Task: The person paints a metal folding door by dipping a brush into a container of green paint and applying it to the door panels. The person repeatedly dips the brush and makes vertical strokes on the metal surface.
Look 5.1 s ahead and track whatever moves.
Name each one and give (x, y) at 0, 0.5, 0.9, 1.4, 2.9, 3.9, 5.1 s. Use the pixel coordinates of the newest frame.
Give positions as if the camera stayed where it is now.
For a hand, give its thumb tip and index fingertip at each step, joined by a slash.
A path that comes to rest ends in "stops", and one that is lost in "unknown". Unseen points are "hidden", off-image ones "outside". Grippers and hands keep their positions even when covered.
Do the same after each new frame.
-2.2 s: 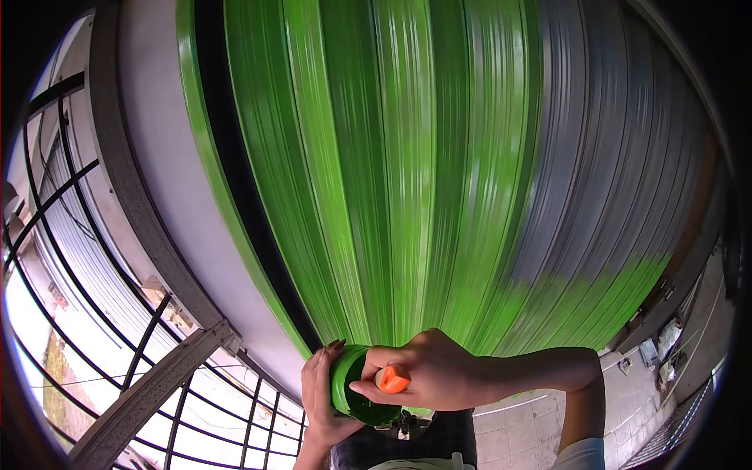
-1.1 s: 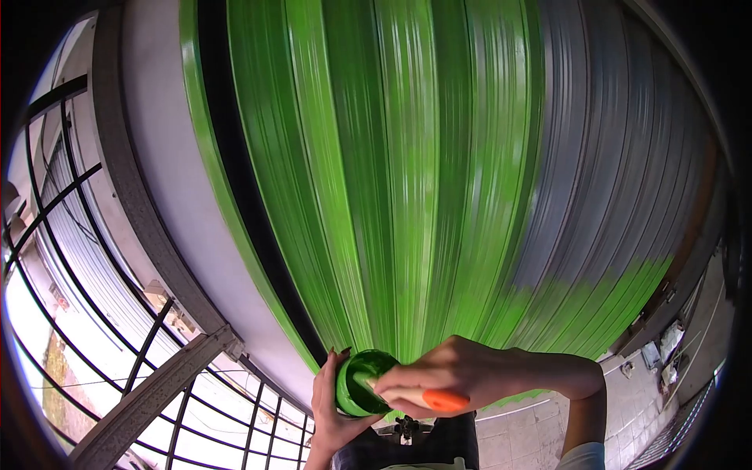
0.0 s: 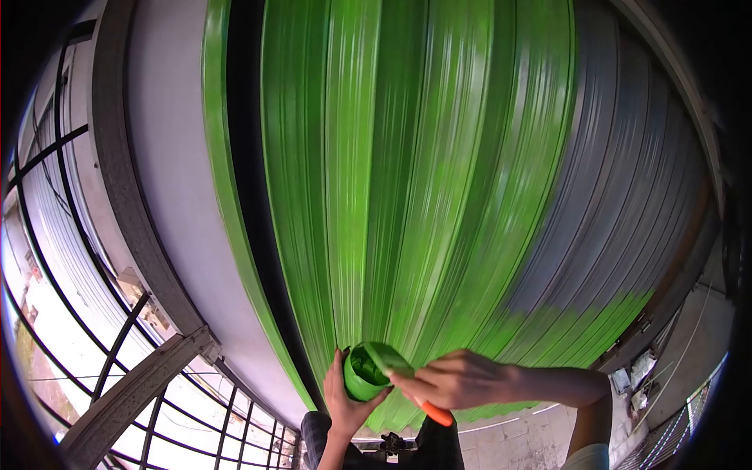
green paint container: (367, 371) (339, 385) (344, 402) (347, 408) (360, 414) (366, 414) (361, 418)
orange-handled paintbrush: (405, 382) (378, 324) (377, 329) (385, 325) (378, 328) (403, 291) (385, 352)
left hand: (388, 389)/(337, 351) (361, 399)/(308, 368) (366, 419)/(313, 385) (367, 425)/(315, 390) (378, 433)/(329, 394) (387, 434)/(336, 395) (381, 438)/(334, 399)
right hand: (418, 389)/(402, 374) (381, 328)/(390, 323) (376, 341)/(379, 341) (387, 332)/(389, 332) (380, 329)/(384, 334) (396, 300)/(399, 284) (387, 365)/(387, 363)

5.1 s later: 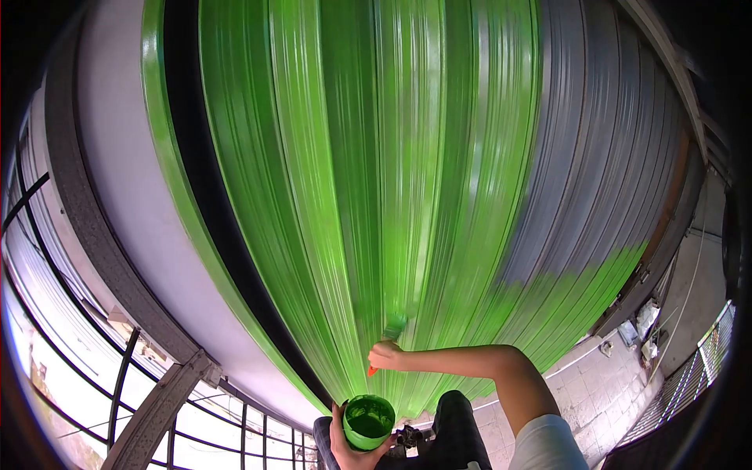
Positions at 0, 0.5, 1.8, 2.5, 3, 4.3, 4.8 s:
green paint container: (368, 422) (377, 421) (382, 423) (383, 422) (382, 426) (388, 421) (380, 425)
orange-handled paintbrush: (384, 345) (385, 235) (389, 203) (337, 108) (385, 286) (388, 116) (383, 205)
left hand: (392, 439)/(337, 406) (403, 437)/(342, 405) (409, 439)/(348, 405) (406, 440)/(350, 402) (405, 441)/(350, 408) (411, 439)/(356, 404) (406, 441)/(349, 407)
right hand: (388, 358)/(388, 356) (380, 250)/(383, 252) (381, 225)/(388, 228) (342, 115)/(359, 114) (378, 296)/(391, 283) (382, 120)/(387, 119) (364, 212)/(380, 213)

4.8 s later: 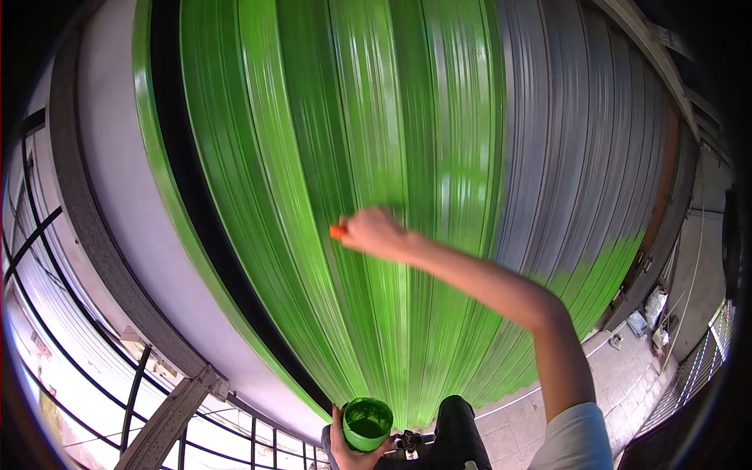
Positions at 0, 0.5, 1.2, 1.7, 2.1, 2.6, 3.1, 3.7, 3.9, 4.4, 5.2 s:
green paint container: (367, 424) (384, 420) (366, 427) (367, 428) (380, 421) (373, 418) (374, 418) (379, 414) (371, 416) (393, 407) (400, 424)
orange-handled paintbrush: (358, 224) (364, 233) (371, 328) (355, 295) (327, 165) (318, 81) (346, 159) (387, 285) (428, 344) (472, 382) (486, 418)
left hand: (391, 439)/(337, 408) (408, 436)/(352, 403) (391, 443)/(338, 411) (394, 443)/(333, 413) (401, 436)/(350, 403) (395, 434)/(339, 400) (398, 438)/(341, 403) (402, 436)/(347, 400) (395, 435)/(340, 400) (421, 426)/(363, 387) (405, 437)/(369, 407)
right hand: (342, 233)/(357, 232) (358, 257)/(369, 249) (372, 336)/(375, 335) (357, 300)/(363, 301) (329, 169)/(346, 167) (326, 78)/(340, 78) (359, 167)/(367, 162) (382, 309)/(387, 289) (423, 350)/(422, 343) (504, 373)/(492, 375) (518, 415)/(498, 411)

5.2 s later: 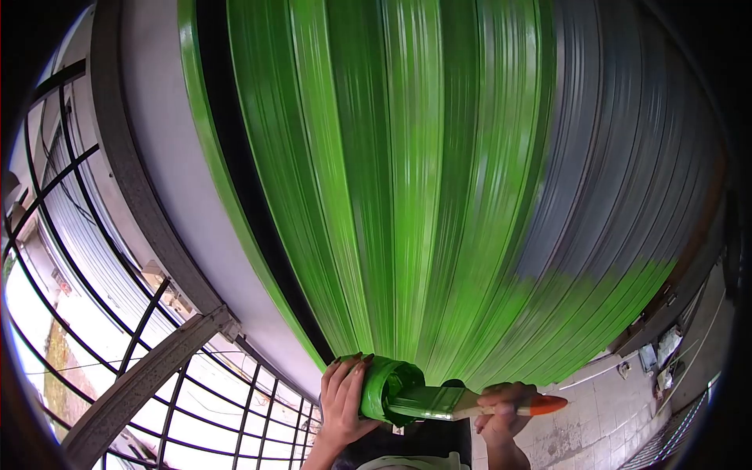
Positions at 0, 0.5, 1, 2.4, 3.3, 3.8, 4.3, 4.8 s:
green paint container: (388, 390) (387, 391) (391, 392) (411, 370) (449, 368) (453, 355) (444, 366) (453, 375)
orange-handled paintbrush: (472, 404) (446, 401) (430, 400) (462, 383) (495, 385) (543, 327) (529, 285) (518, 317)
left hand: (390, 406)/(360, 364) (393, 405)/(366, 369) (395, 403)/(369, 369) (426, 401)/(388, 346) (456, 388)/(428, 340) (465, 380)/(429, 328) (452, 389)/(425, 339) (458, 399)/(434, 345)
right hand: (504, 409)/(487, 401) (426, 400)/(430, 396) (405, 398)/(415, 399) (468, 379)/(460, 374) (504, 397)/(495, 388) (536, 339)/(543, 320) (524, 290)/(529, 280) (512, 321)/(514, 313)

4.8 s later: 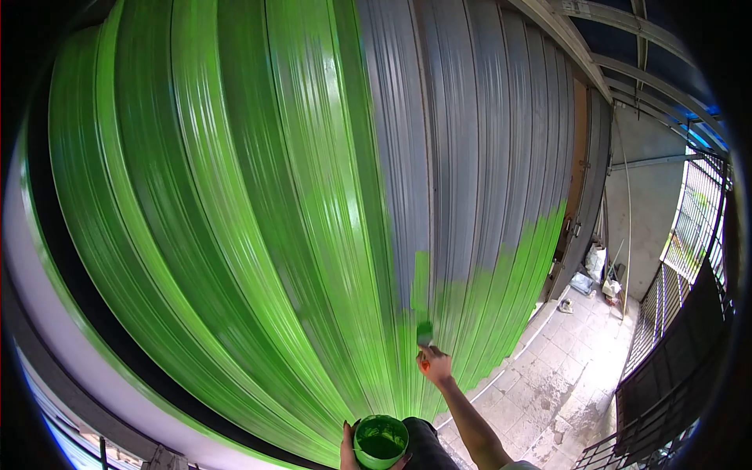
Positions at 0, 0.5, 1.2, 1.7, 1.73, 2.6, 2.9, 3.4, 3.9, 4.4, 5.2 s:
orange-handled paintbrush: (424, 347) (422, 270) (428, 282) (423, 330) (422, 330) (431, 313) (433, 291) (432, 282) (430, 324) (444, 269) (441, 268)
left hand: (400, 458)/(345, 426) (401, 459)/(340, 428) (408, 448)/(352, 410) (410, 450)/(357, 417) (411, 450)/(357, 416) (415, 452)/(355, 415) (414, 451)/(352, 415) (407, 453)/(362, 425) (412, 454)/(352, 419) (415, 454)/(366, 424) (415, 454)/(359, 420)
right hand: (420, 353)/(418, 345) (416, 284)/(418, 267) (424, 287)/(426, 276) (417, 337)/(421, 333) (416, 331)/(421, 328) (426, 317)/(427, 313) (429, 303)/(430, 291) (425, 284)/(429, 280) (426, 330)/(427, 325) (440, 276)/(440, 265) (436, 277)/(437, 263)

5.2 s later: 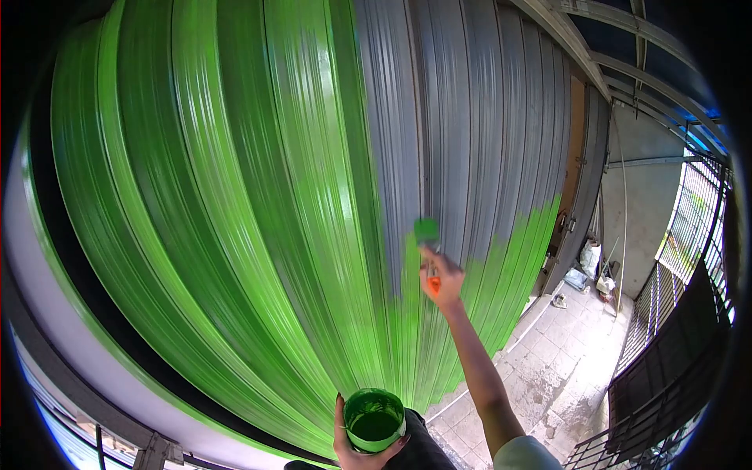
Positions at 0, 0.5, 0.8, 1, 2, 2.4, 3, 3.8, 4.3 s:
green paint container: (374, 421) (369, 420) (370, 419) (368, 419) (350, 421) (327, 423) (307, 439) (331, 458) (329, 452)
orange-handled paintbrush: (430, 255) (415, 297) (412, 258) (405, 302) (410, 333) (448, 367) (368, 446) (349, 455) (367, 440)
left hand: (401, 438)/(346, 403) (395, 439)/(348, 410) (395, 438)/(345, 405) (394, 438)/(337, 402) (382, 438)/(315, 402) (345, 438)/(286, 404) (321, 447)/(268, 422) (345, 463)/(294, 432) (343, 464)/(289, 431)
right hand: (425, 264)/(426, 250) (407, 300)/(413, 298) (406, 269)/(406, 257) (400, 312)/(400, 301) (404, 334)/(406, 327) (482, 352)/(461, 356) (356, 456)/(349, 443) outside/(347, 459) (352, 456)/(355, 452)

